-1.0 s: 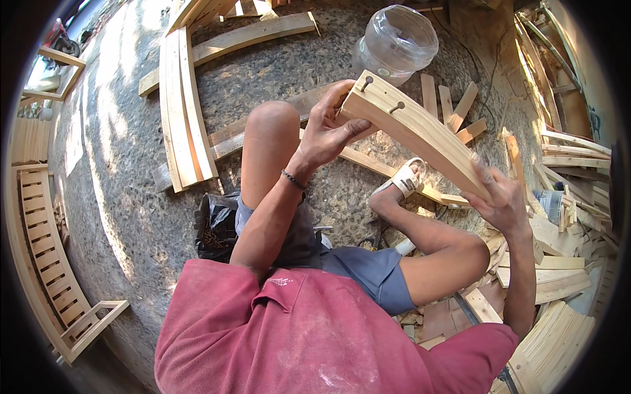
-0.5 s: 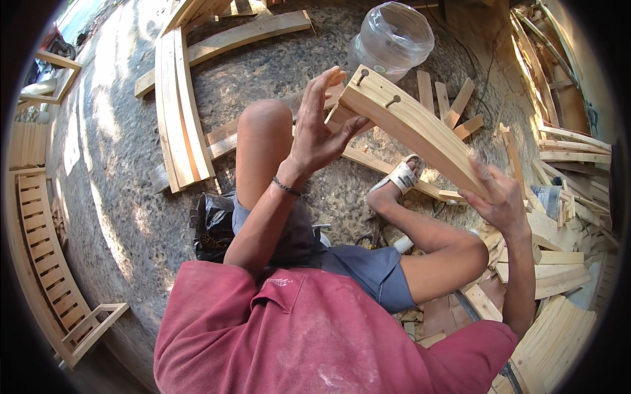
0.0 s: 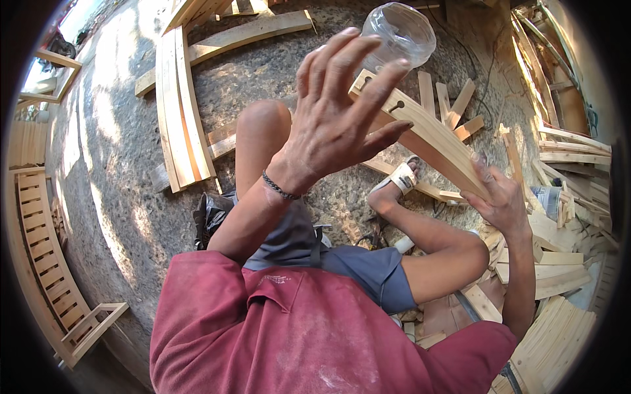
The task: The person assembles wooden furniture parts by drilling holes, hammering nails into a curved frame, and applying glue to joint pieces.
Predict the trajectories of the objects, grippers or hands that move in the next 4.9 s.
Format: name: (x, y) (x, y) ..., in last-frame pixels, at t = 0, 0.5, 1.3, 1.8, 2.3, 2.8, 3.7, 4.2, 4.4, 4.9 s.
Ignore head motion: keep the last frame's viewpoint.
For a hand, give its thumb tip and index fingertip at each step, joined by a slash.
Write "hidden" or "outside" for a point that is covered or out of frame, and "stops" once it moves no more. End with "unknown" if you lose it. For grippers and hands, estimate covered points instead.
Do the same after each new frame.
wooden plank with two nails: (424, 133) (422, 132) (572, 237) (474, 217) (468, 210) (487, 156) (438, 106) (431, 117) stops
left hand: (406, 125)/(402, 65) (381, 99)/(358, 37) (394, 84)/(384, 58) (374, 97)/(368, 77) (376, 104)/(354, 53) (345, 76)/(354, 58) (371, 79)/(383, 43) (364, 106)/(376, 64) (358, 115)/(373, 64) (358, 113)/(373, 64)
right hand: (470, 197)/(472, 155) (463, 199)/(468, 156) (543, 276)/(563, 248) (464, 259)/(493, 223) (455, 247)/(474, 218) (488, 223)/(515, 175) (484, 176)/(491, 121) (483, 178)/(486, 124) (475, 171)/(482, 122) (478, 179)/(483, 126)

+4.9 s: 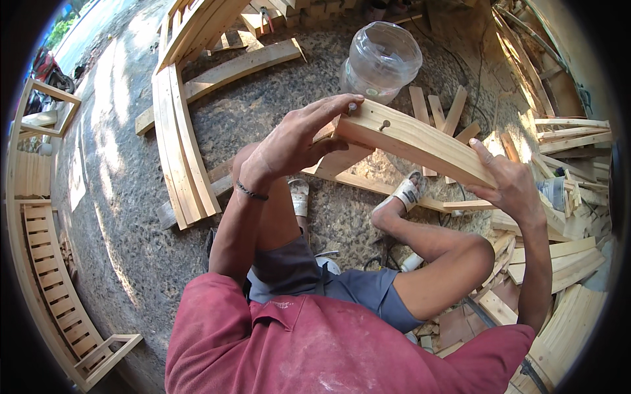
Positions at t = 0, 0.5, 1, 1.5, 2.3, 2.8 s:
left hand: (348, 148)/(357, 97) (346, 143)/(358, 98) (347, 139)/(355, 89) (368, 150)/(337, 103) (370, 150)/(337, 114) (363, 140)/(328, 101)

